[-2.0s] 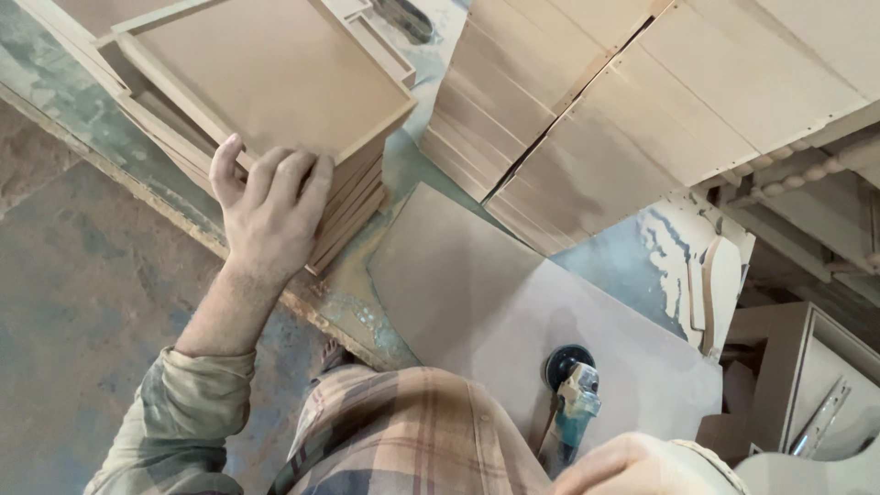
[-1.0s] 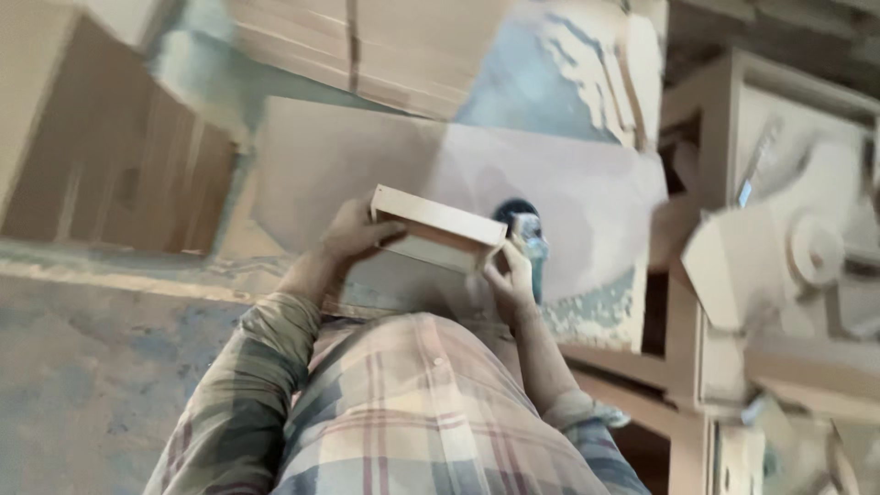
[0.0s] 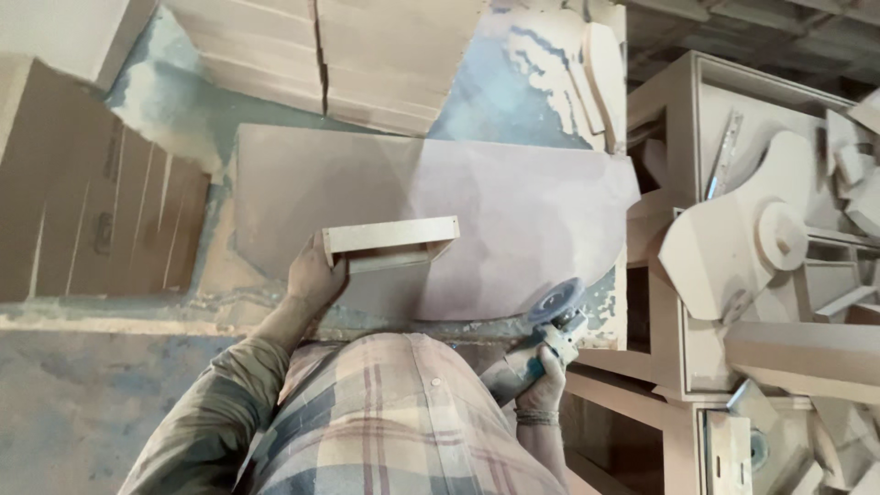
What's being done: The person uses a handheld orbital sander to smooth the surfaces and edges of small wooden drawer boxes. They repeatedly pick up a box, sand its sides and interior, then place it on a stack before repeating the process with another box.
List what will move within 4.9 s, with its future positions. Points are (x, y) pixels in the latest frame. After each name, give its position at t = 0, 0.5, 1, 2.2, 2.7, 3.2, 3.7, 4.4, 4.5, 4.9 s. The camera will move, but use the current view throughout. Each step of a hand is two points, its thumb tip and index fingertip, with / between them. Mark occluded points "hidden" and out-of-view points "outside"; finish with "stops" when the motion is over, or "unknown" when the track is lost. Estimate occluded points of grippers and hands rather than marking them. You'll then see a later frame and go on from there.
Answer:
small wooden drawer box: (389, 258) (418, 240) (425, 236) (437, 250) (431, 257) (434, 257) (436, 244) (442, 246) (433, 245) (437, 239)
handheld disc sander: (539, 351) (552, 339) (477, 256) (422, 246) (499, 275) (501, 287) (411, 245) (524, 282) (490, 267) (409, 249)
left hand: (347, 250)/(333, 229) (374, 233)/(364, 209) (385, 237)/(384, 216) (386, 241)/(383, 221) (378, 247)/(376, 229) (380, 248)/(378, 228) (392, 233)/(384, 217) (385, 243)/(381, 223) stops
right hand: (545, 342)/(543, 316) (550, 344)/(608, 315) (477, 286)/(482, 218) (431, 283)/(420, 219) (495, 305)/(508, 241) (493, 317)/(514, 252) (412, 283)/(405, 211) (514, 298)/(545, 233) (484, 291)/(505, 223) (414, 286)/(409, 212)

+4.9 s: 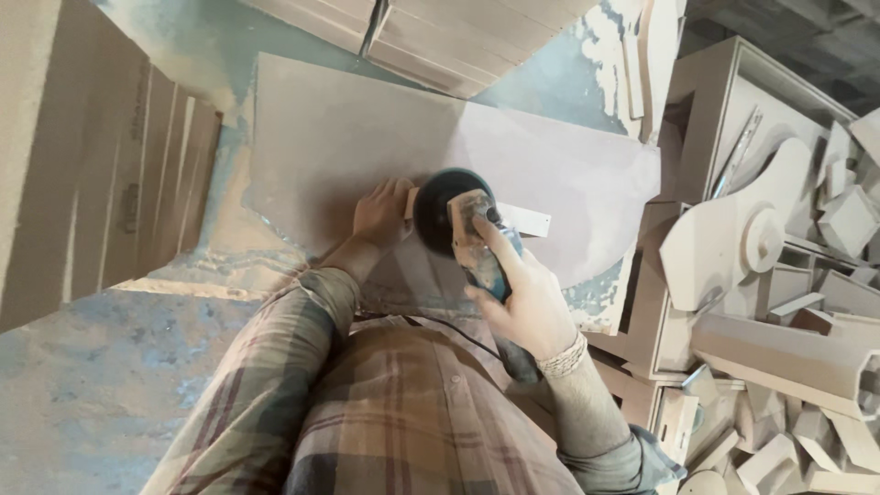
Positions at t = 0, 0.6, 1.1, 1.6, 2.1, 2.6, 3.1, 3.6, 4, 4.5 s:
small wooden drawer box: (472, 220) (467, 201) (433, 237) (416, 239) (428, 238) (396, 192) (419, 226) (420, 230) (427, 229) (458, 202)
handheld disc sander: (478, 254) (597, 320) (536, 293) (449, 214) (494, 242) (552, 297) (471, 232) (445, 206) (497, 223) (543, 266)
left hand: (416, 209)/(416, 187) (413, 203)/(403, 192) (388, 270)/(361, 268) (379, 274)/(362, 272) (382, 277)/(359, 277) (354, 215)/(322, 165) (377, 271)/(365, 269) (381, 272)/(365, 276) (378, 275)/(359, 279) (414, 211)/(409, 198)
right hand: (474, 290)/(485, 215) (577, 332)/(650, 290) (519, 311)/(564, 265) (443, 237)/(450, 176) (486, 263)/(505, 205) (535, 310)/(584, 272) (463, 256)/(482, 198) (442, 234)/(447, 170) (487, 241)/(509, 186) (532, 281)/(569, 236)

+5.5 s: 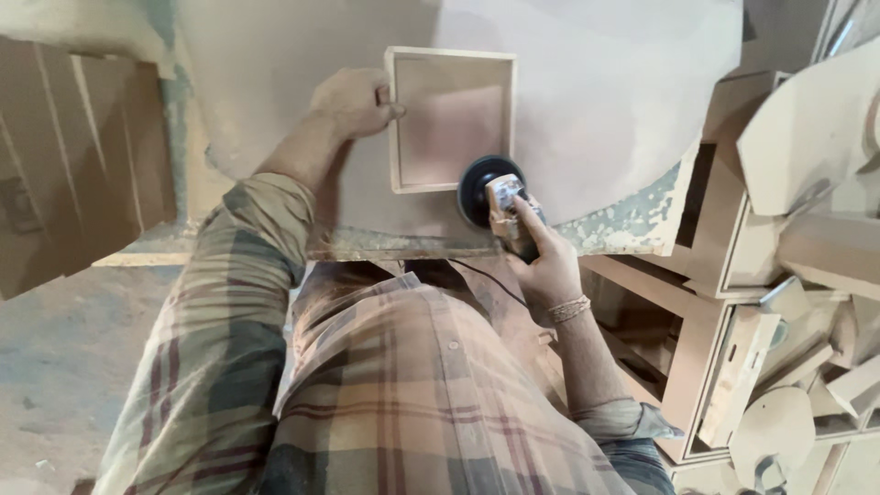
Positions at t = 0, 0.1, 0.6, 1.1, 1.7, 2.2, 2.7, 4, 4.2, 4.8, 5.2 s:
small wooden drawer box: (451, 121) (450, 121) (431, 120) (417, 160) (427, 186) (424, 182) (431, 180) (475, 146) (443, 170) (463, 185) (459, 191)
handheld disc sander: (510, 220) (527, 223) (579, 254) (540, 204) (417, 160) (539, 200) (402, 162) (561, 307) (571, 276) (479, 167) (472, 166)
left hand: (402, 115)/(380, 110) (400, 112)/(382, 105) (366, 131)/(349, 121) (365, 183)/(344, 145) (371, 225)/(361, 232) (369, 224)/(357, 232) (373, 222)/(361, 230) (410, 139)/(407, 149) (375, 162)/(368, 158) (411, 230)/(392, 234) (409, 230)/(390, 238)
right hand: (507, 254)/(516, 195) (523, 252)/(538, 193) (565, 271)/(620, 235) (524, 224)/(577, 169) (418, 208)/(410, 139) (514, 216)/(555, 156) (399, 201)/(389, 140) (536, 312)/(600, 298) (540, 290)/(602, 269) (465, 205)/(477, 139) (461, 210)/(466, 149)

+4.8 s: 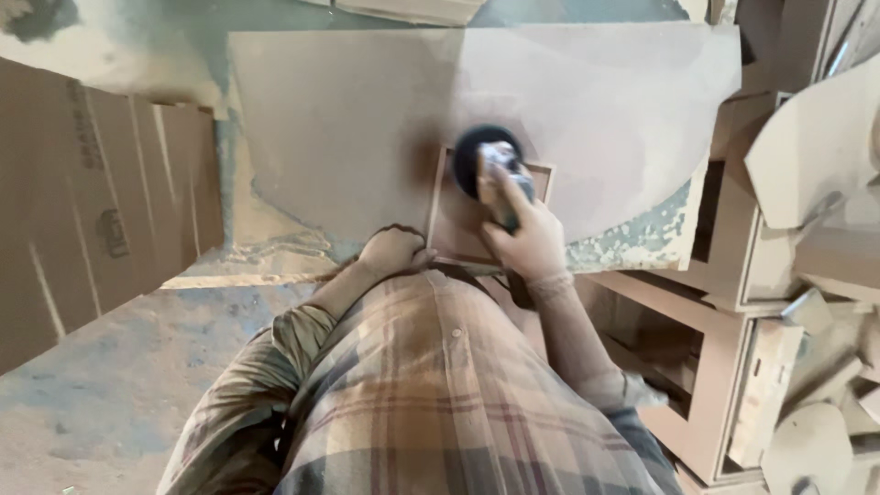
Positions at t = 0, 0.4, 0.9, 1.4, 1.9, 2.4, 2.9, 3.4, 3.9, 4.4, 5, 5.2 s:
small wooden drawer box: (484, 209) (480, 215) (482, 209) (482, 208) (478, 210) (487, 219) (484, 196) (460, 197) (456, 204) (466, 207) stops
handheld disc sander: (502, 193) (495, 192) (564, 213) (520, 187) (535, 295) (506, 388) (534, 383) (490, 209) (514, 202) (542, 220) (494, 348) (509, 372)
left hand: (437, 253)/(417, 257) (434, 252)/(416, 260) (431, 251)/(412, 258) (432, 246)/(418, 255) (430, 251)/(414, 265) (508, 226)/(550, 207) (443, 182)/(420, 178) (406, 232)/(392, 239) (398, 236)/(385, 243) (403, 247)/(425, 180) (395, 251)/(414, 194) (421, 271)/(432, 251)
right hand: (489, 227)/(500, 167) (486, 233)/(489, 176) (544, 234)/(570, 179) (505, 215)/(516, 155) (511, 318)/(553, 279) (479, 394)/(539, 396) (524, 388)/(573, 380) (480, 234)/(511, 172) (496, 237)/(525, 180) (523, 241)/(567, 194) (469, 364)/(524, 336) (484, 378)/(547, 372)

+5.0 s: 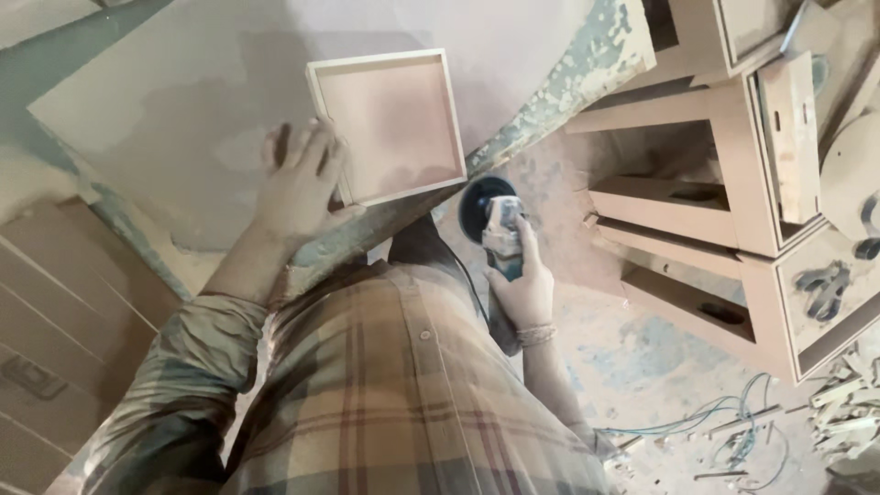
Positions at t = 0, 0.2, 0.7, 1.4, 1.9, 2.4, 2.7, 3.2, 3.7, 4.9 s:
small wooden drawer box: (388, 127) (390, 123) (355, 108) (345, 99) (339, 108) (391, 158) (397, 151) (388, 83) (374, 97) (388, 91)
handheld disc sander: (500, 245) (526, 258) (562, 197) (536, 91) (552, 113) (559, 132) (561, 130) (564, 88) (452, 114) (418, 141)
left hand: (356, 212)/(336, 146) (393, 215)/(391, 190) (358, 199)/(314, 142) (294, 160)/(285, 139) (276, 152)/(303, 169) (332, 220)/(288, 190) (357, 190)/(326, 150) (352, 140)/(323, 102) stops
right hand: (486, 272)/(521, 217) (507, 276)/(561, 237) (546, 212)/(601, 172) (527, 112)/(561, 41) (543, 132)/(582, 72) (550, 143)/(588, 93) (552, 145)/(591, 92) (554, 131)/(588, 28) (472, 155)/(420, 55) (448, 180)/(386, 98)

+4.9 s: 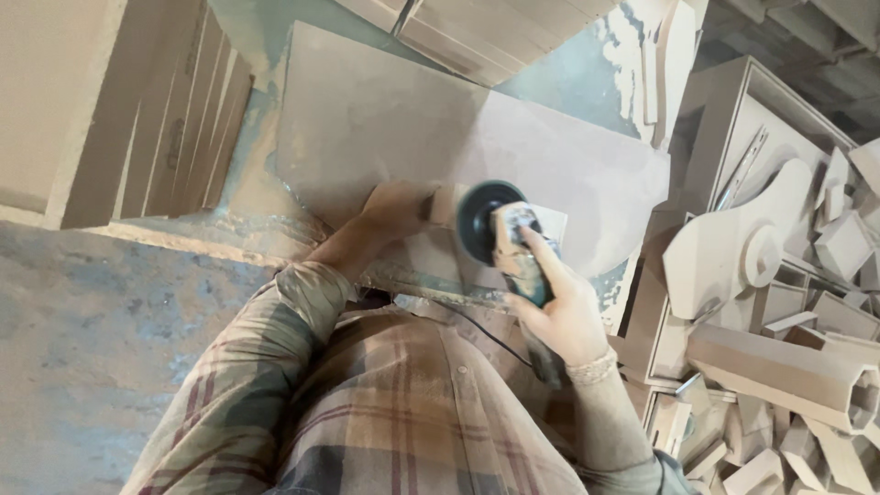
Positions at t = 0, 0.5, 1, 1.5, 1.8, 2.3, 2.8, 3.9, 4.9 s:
small wooden drawer box: (488, 220) (495, 220) (497, 222) (483, 230) (488, 228) (495, 225) (483, 232) (486, 225) (474, 238)
handheld disc sander: (520, 261) (502, 252) (500, 248) (572, 288) (565, 306) (492, 253) (564, 316) (588, 308) (581, 368)
left hand: (439, 219)/(445, 193) (445, 220)/(452, 193) (445, 214)/(449, 196) (429, 227)/(429, 208) (428, 223)/(434, 207) (437, 228)/(442, 206) (424, 231)/(430, 210) (425, 220)/(430, 204) (466, 277)/(473, 253)
right hand: (512, 298)/(529, 225) (497, 288)/(514, 216) (492, 290)/(513, 217) (552, 309)/(596, 250) (540, 323)/(592, 267) (479, 294)/(500, 219) (541, 338)/(588, 280) (568, 326)/(623, 282) (597, 371)/(593, 342)

